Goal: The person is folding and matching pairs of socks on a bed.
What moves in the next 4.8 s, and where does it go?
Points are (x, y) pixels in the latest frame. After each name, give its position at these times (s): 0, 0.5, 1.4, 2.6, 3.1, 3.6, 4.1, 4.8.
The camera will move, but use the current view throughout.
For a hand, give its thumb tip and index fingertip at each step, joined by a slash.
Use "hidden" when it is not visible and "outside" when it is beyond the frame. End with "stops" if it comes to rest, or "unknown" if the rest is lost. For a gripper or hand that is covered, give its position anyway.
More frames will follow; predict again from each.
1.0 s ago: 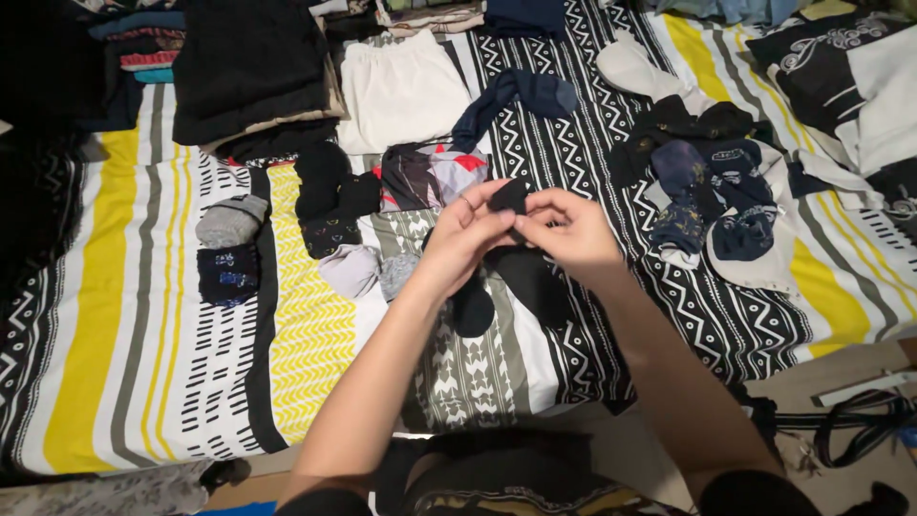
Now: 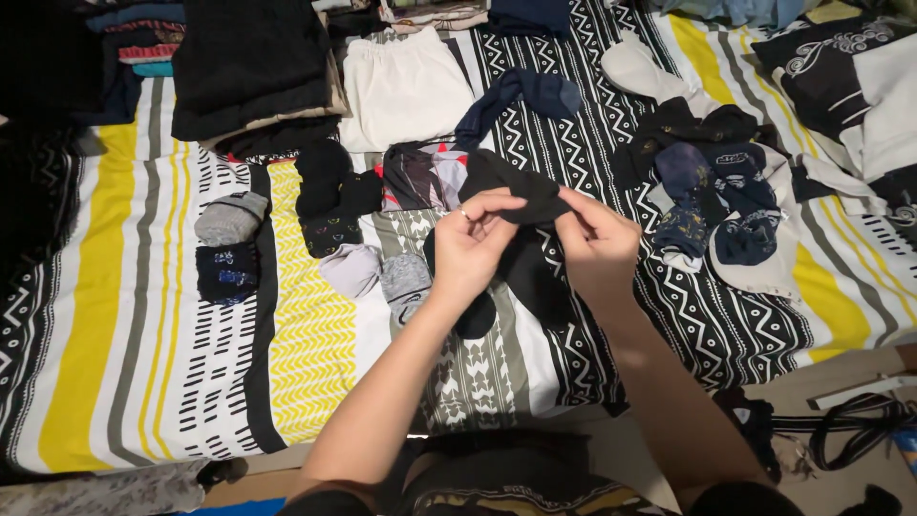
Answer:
black sock: (513, 191) (540, 222) (511, 230) (541, 245) (534, 225) (543, 228) (530, 258) (540, 271)
left hand: (513, 220)/(516, 201) (484, 203)/(488, 190) (498, 235)/(506, 218) (518, 267)/(547, 232) (476, 199)/(480, 207) (482, 165)/(477, 152) (508, 176)/(506, 167) (524, 224)/(506, 212)
right hand: (564, 211)/(561, 187) (593, 209)/(543, 201) (507, 251)/(527, 216) (544, 223)/(530, 208) (623, 193)/(595, 192) (609, 242)/(589, 243) (572, 285)/(569, 268) (564, 294)/(575, 305)

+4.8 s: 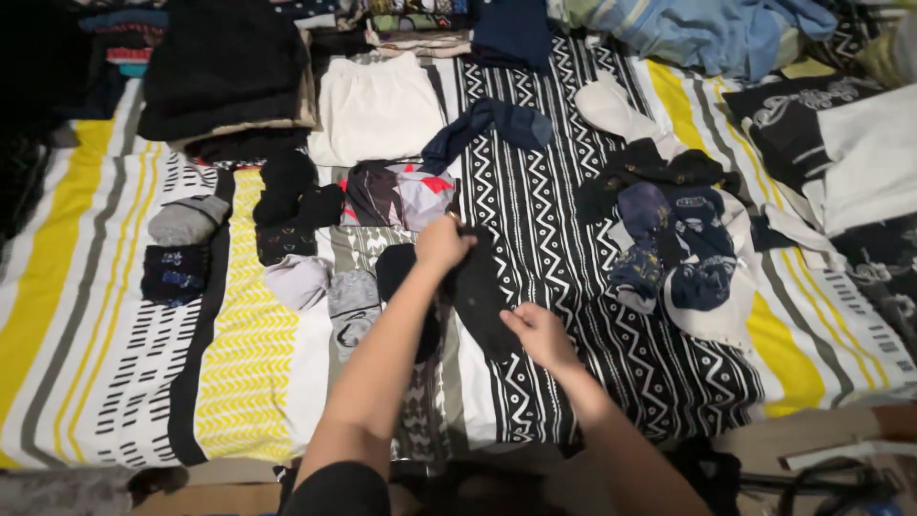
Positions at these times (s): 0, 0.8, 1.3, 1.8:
black sock: (484, 291) (474, 274) (464, 267) (480, 276)
black sock: hidden hidden (451, 271) (472, 300)
left hand: (474, 244)/(458, 231) (455, 309)/(476, 273) (452, 290)/(469, 270) (430, 242)/(457, 243)
right hand: (502, 315)/(514, 327) (506, 349)/(475, 318) (471, 291)/(478, 267) (495, 265)/(489, 246)

